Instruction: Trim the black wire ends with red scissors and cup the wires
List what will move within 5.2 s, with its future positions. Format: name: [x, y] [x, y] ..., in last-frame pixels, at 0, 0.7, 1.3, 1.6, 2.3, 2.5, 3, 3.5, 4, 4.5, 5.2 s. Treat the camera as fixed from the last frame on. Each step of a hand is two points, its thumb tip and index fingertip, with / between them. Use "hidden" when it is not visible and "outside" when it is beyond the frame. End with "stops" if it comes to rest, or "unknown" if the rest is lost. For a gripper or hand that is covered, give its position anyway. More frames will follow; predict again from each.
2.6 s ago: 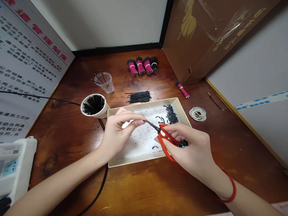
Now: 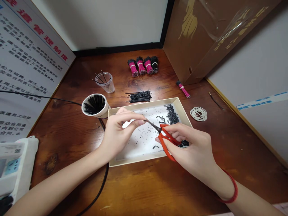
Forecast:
short black wire: [138, 120] [139, 120] [138, 120] [138, 120] [139, 120] [138, 120] [138, 120] [138, 120] [144, 128] [138, 120] [138, 120]
left hand: [143, 120]/[149, 121] [143, 120]/[148, 122] [144, 120]/[149, 122] [144, 120]/[149, 122] [143, 120]/[148, 122] [143, 120]/[149, 122] [144, 120]/[149, 122] [145, 120]/[149, 122] [152, 130]/[154, 130] [142, 119]/[148, 122] [142, 119]/[148, 121]
right hand: [164, 136]/[163, 134] [162, 136]/[164, 133] [161, 136]/[163, 134] [162, 136]/[164, 134] [162, 136]/[164, 134] [162, 137]/[164, 135] [161, 136]/[164, 135] [161, 135]/[165, 133] [154, 130]/[166, 127] [162, 136]/[166, 132] [163, 134]/[164, 132]

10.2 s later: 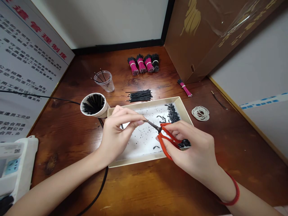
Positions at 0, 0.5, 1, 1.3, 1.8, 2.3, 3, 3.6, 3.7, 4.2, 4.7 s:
short black wire: [138, 121] [138, 121] [137, 119] [137, 119] [136, 121] [136, 121] [136, 121] [138, 128] [137, 128] [142, 140] [138, 149]
short black wire: hidden hidden hidden hidden hidden hidden hidden hidden hidden [122, 122] [117, 126]
left hand: [142, 120]/[149, 123] [142, 120]/[149, 123] [143, 119]/[149, 118] [143, 120]/[145, 120] [144, 122]/[146, 121] [142, 120]/[147, 121] [141, 120]/[146, 122] [144, 119]/[145, 118] [144, 118]/[146, 115] [147, 123]/[148, 122] [148, 130]/[150, 125]

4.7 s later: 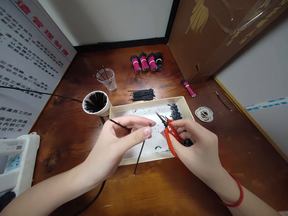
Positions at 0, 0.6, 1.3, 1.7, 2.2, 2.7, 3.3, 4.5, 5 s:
red-handled scissors: [170, 131] [170, 131] [142, 123] [178, 122] [180, 125] [185, 129] [170, 139] stops
short black wire: [142, 149] [136, 152] [135, 152] [148, 140] [144, 155] [146, 149] [138, 125] [140, 123] [140, 123]
short black wire: [121, 125] [120, 125] hidden hidden [133, 133] [133, 130] hidden hidden hidden
left hand: [152, 130]/[155, 125] [154, 135]/[152, 129] [156, 136]/[150, 141] [150, 119]/[150, 123] [161, 140]/[156, 146] [161, 142]/[155, 143] [147, 123]/[152, 122] stops
right hand: [167, 130]/[170, 132] [166, 130]/[170, 132] [140, 127]/[142, 122] [154, 129]/[172, 117] [151, 139]/[167, 124] [151, 140]/[166, 129] [168, 139]/[168, 135] [170, 138]/[168, 137] [166, 138]/[168, 136]

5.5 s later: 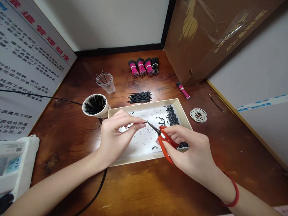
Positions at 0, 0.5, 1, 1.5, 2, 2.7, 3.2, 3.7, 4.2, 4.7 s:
red-handled scissors: [165, 139] [165, 138] [164, 138] [165, 137] [165, 139] [165, 138] [164, 139] [164, 139] [175, 132] [175, 131]
short black wire: [137, 124] [136, 124] [136, 124] [136, 124] [136, 124] [137, 124] [137, 124] [137, 124] [143, 136] [143, 146]
left hand: [143, 123]/[146, 123] [143, 123]/[147, 124] [142, 123]/[147, 124] [142, 122]/[148, 124] [142, 123]/[148, 124] [142, 123]/[149, 124] [142, 123]/[149, 125] [141, 122]/[148, 124] [153, 129]/[151, 128] [157, 140]/[152, 138]
right hand: [163, 139]/[163, 136] [161, 138]/[163, 136] [160, 138]/[164, 137] [161, 138]/[164, 136] [161, 138]/[163, 137] [164, 138]/[164, 137] [162, 139]/[163, 137] [163, 138]/[164, 138] [164, 129]/[167, 130] [170, 125]/[163, 128]

